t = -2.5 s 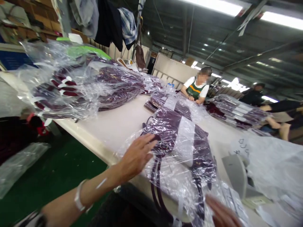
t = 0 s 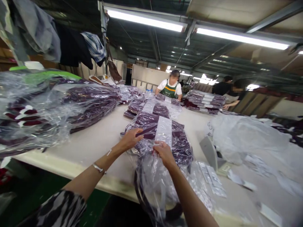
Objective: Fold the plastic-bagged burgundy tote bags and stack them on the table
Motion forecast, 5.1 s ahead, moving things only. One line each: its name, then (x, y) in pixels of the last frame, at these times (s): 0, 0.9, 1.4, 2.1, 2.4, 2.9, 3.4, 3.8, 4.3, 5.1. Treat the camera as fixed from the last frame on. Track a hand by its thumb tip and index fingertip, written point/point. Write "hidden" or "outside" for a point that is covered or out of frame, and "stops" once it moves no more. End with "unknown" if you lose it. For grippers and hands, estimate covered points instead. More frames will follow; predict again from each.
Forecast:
burgundy tote bag in clear plastic: (161, 148) (159, 147) (157, 144) (158, 144) (158, 146) (158, 146) (159, 146) (158, 144) (157, 142) (159, 145)
left hand: (143, 136)/(143, 133) (134, 139)/(132, 140) (153, 158)/(158, 150) (150, 156)/(157, 150) (150, 157)/(157, 151) (152, 158)/(158, 151) (153, 159)/(158, 151) (154, 158)/(159, 151) (155, 158)/(159, 152) (131, 129)/(128, 125)
right hand: (153, 146)/(154, 141) (159, 146)/(159, 147) (171, 142)/(172, 135) (227, 155)/(227, 159) (225, 154)/(224, 157) (233, 157)/(237, 157) unknown

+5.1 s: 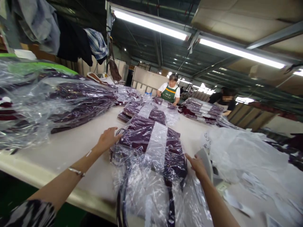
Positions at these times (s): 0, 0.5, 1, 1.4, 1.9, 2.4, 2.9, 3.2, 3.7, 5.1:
burgundy tote bag in clear plastic: (151, 154) (153, 154) (160, 148) (155, 147) (154, 151) (154, 151) (153, 151) (153, 153) (155, 152) (155, 149)
left hand: (123, 134)/(120, 129) (133, 130)/(132, 130) (153, 115)/(154, 109) (137, 177)/(145, 160) outside/(136, 208) (112, 216)/(130, 215) (109, 222)/(131, 218) outside (135, 177)/(135, 180) (135, 159)/(134, 162)
right hand: (183, 151)/(187, 152) (177, 157)/(178, 161) (178, 167)/(175, 168) (183, 179)/(185, 173) outside/(158, 196) (167, 224)/(154, 202) (165, 222)/(155, 204) (163, 217)/(156, 211) (148, 191)/(150, 170) (149, 170)/(147, 177)

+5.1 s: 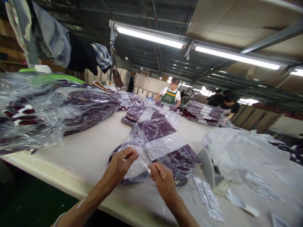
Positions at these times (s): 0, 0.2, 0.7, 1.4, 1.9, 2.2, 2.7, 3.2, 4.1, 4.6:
burgundy tote bag in clear plastic: (156, 148) (157, 148) (158, 148) (157, 147) (156, 149) (151, 145) (151, 146) (155, 151) (154, 154) (155, 151)
left hand: (138, 154)/(137, 158) (138, 148)/(139, 153) (140, 151)/(138, 157) (146, 146)/(146, 148) (148, 149)/(147, 150) (149, 148)/(147, 150) (149, 148)/(146, 150) (147, 149)/(146, 150) (146, 151)/(147, 149) (143, 151)/(146, 148)
right hand: (151, 166)/(149, 173) (157, 171)/(156, 175) (167, 178)/(166, 183) (169, 179)/(170, 188) (177, 191)/(179, 191) (235, 179)/(235, 180) (228, 170)/(230, 174) (225, 192)/(229, 198) (149, 150)/(151, 149) (149, 152)/(152, 148)

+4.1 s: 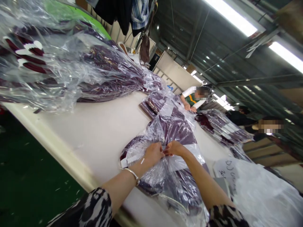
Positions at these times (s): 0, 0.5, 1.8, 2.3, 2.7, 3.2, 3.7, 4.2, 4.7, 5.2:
burgundy tote bag in clear plastic: (167, 159) (168, 154) (170, 156) (170, 158) (171, 160) (169, 160) (167, 159) (170, 158) (177, 157) (173, 156)
left hand: (162, 155)/(162, 152) (157, 152)/(160, 149) (158, 152)/(160, 151) (158, 152)/(161, 151) (159, 152)/(161, 151) (159, 152)/(161, 151) (158, 152)/(161, 151) (166, 143)/(169, 144) (181, 163)/(173, 161) (168, 160)/(167, 163)
right hand: (164, 154)/(168, 155) (163, 155)/(167, 151) (250, 224)/(245, 223) outside unknown

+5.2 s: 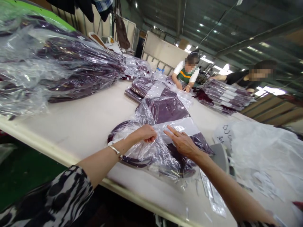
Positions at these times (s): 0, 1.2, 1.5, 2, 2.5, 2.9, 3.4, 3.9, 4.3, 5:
burgundy tote bag in clear plastic: (162, 132) (161, 132) (161, 134) (163, 134) (161, 134) (162, 138) (157, 137) stops
left hand: (156, 137)/(155, 139) (152, 136)/(149, 141) (119, 125)/(121, 128) (115, 146)/(120, 140) (123, 149)/(121, 148) (109, 143)/(110, 135) (105, 138)/(109, 137) (100, 136)/(105, 134) (103, 151)/(109, 142) (108, 153)/(106, 154)
right hand: (176, 139)/(164, 132) (158, 133)/(165, 120) (155, 115)/(164, 108) (144, 120)/(149, 112) (196, 144)/(195, 139) (120, 143)/(122, 139) (110, 138)/(108, 141) (98, 152)/(97, 143) (101, 150)/(98, 149) (122, 149)/(119, 151)

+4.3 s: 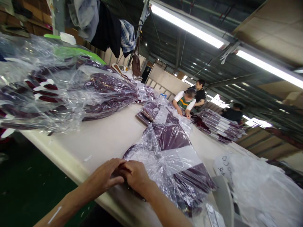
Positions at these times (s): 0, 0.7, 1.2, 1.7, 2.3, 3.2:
burgundy tote bag in clear plastic: (168, 164) (168, 164) (166, 161) (168, 160) (168, 161) (176, 163)
left hand: (120, 173)/(126, 164) (125, 176)/(124, 176) (129, 170)/(128, 170) (129, 166)/(127, 171) (124, 164)/(124, 167) (129, 154)/(131, 145)
right hand: (120, 172)/(116, 171) (137, 173)/(135, 174) (134, 171)/(132, 171) (133, 165)/(136, 165) (133, 164)/(138, 162) (153, 168)/(156, 151)

